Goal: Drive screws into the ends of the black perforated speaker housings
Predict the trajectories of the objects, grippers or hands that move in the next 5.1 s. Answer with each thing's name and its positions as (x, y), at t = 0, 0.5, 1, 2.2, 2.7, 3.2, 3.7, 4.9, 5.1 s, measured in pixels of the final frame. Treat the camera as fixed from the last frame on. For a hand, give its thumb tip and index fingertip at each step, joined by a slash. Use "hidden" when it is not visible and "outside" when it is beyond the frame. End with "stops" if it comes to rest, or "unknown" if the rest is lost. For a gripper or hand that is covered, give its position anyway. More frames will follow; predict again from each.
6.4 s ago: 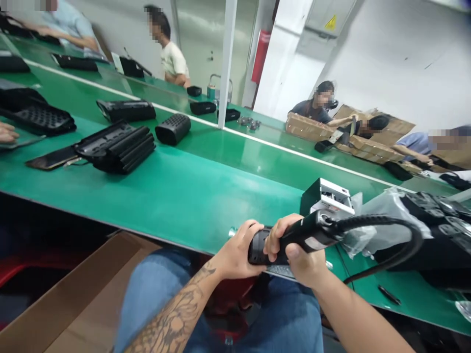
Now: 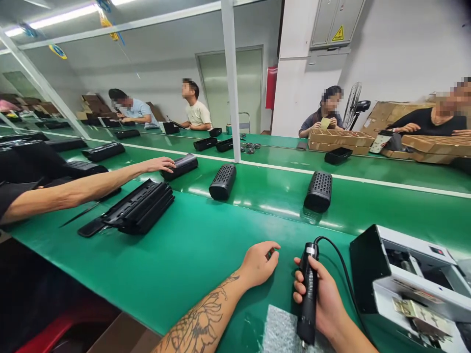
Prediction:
black electric screwdriver: (308, 292) (307, 290) (302, 290) (292, 283) (330, 308) hidden outside hidden hidden
black perforated speaker housing: (222, 181) (222, 181) (222, 181) (244, 177) (262, 260) outside outside outside outside
left hand: (277, 252)/(281, 249) (274, 248)/(276, 247) (274, 249)/(275, 249) (243, 187)/(220, 182) (233, 262)/(217, 230) outside/(267, 304) outside/(271, 314) outside/(275, 325) outside/(273, 321)
right hand: (306, 257)/(296, 260) (305, 256)/(294, 260) (305, 256)/(293, 260) (292, 254)/(281, 260) (334, 262)/(309, 263) unknown

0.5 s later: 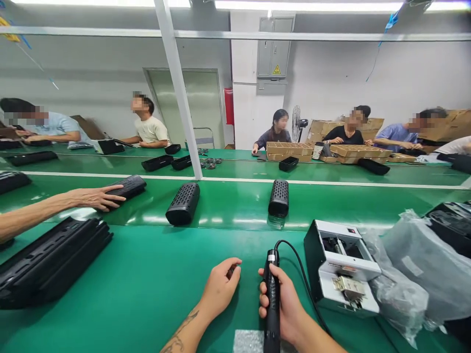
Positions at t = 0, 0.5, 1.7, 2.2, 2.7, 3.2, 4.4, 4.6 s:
black electric screwdriver: (272, 299) (268, 302) (261, 297) (286, 310) outside (420, 282) hidden hidden
black perforated speaker housing: (183, 203) (183, 203) (197, 198) (208, 279) outside outside outside outside
left hand: (238, 266)/(242, 264) (238, 267)/(241, 266) (204, 207)/(176, 206) (190, 298)/(171, 264) outside/(232, 333) outside/(235, 344) outside outside/(237, 351)
right hand: (268, 265)/(259, 272) (268, 265)/(258, 272) (258, 266)/(249, 276) (286, 264)/(268, 272) outside (406, 278)/(385, 263) unknown

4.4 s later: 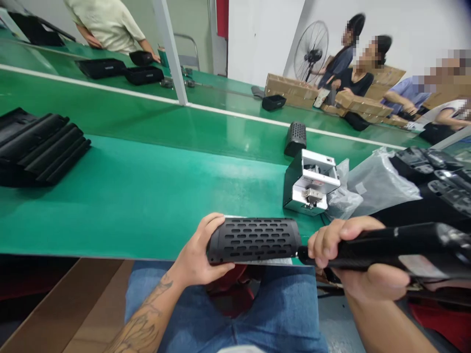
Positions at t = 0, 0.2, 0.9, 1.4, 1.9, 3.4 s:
black electric screwdriver: (383, 251) (377, 253) (416, 207) (369, 178) (362, 182) (307, 253)
right hand: (399, 279)/(348, 241) (382, 279)/(342, 246) (435, 215)/(394, 190) (381, 167)/(365, 165) (369, 174)/(353, 174) (288, 306)/(267, 252)

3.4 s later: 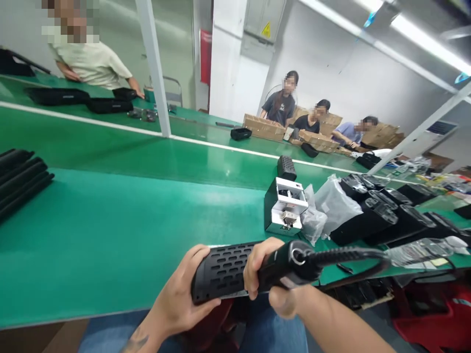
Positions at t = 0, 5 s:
left hand: (214, 293)/(208, 252) (228, 310)/(206, 266)

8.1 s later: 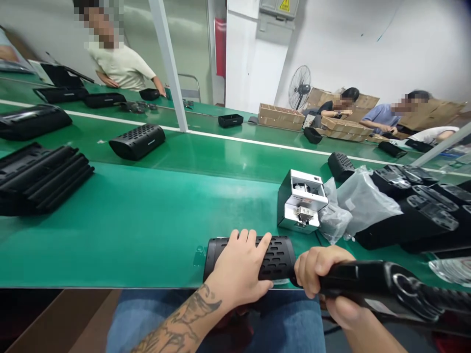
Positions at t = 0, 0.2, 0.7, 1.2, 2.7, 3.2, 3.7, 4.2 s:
black electric screwdriver: (357, 280) (355, 278) (343, 197) (356, 300) (340, 244) (342, 203) (231, 310) (217, 295)
black perforated speaker housing: (250, 259) (250, 259) (257, 258) (257, 260) (259, 260) (253, 262) (246, 266) (243, 265)
left hand: (272, 286)/(268, 237) (272, 284)/(268, 236) (268, 293)/(268, 236) (256, 288)/(261, 238) (259, 287)/(261, 242) (234, 295)/(225, 241) (235, 294)/(226, 245) (236, 297)/(228, 246)
right hand: (347, 336)/(318, 276) (381, 322)/(331, 266) (333, 191)/(331, 193) (403, 314)/(358, 262) (379, 241)/(343, 221) (336, 195)/(332, 195) (231, 336)/(230, 286) (214, 328)/(208, 277)

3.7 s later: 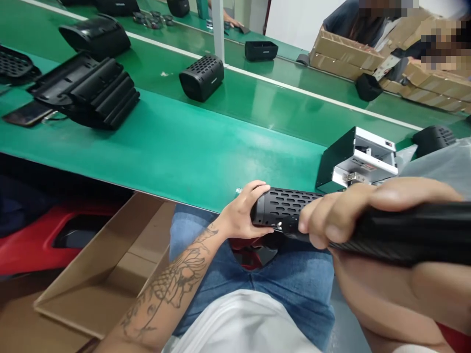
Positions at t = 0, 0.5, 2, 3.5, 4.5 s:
black electric screwdriver: (390, 231) (335, 215) (407, 163) (299, 175) outside
black perforated speaker housing: (291, 210) (283, 209) (280, 186) (307, 99) (307, 99)
black perforated speaker housing: (202, 76) (202, 76) (202, 76) (230, 71) (302, 207)
left hand: (270, 229)/(271, 188) (272, 231)/(272, 189) (250, 215)/(252, 175) (226, 94)/(200, 75) (257, 225)/(260, 181)

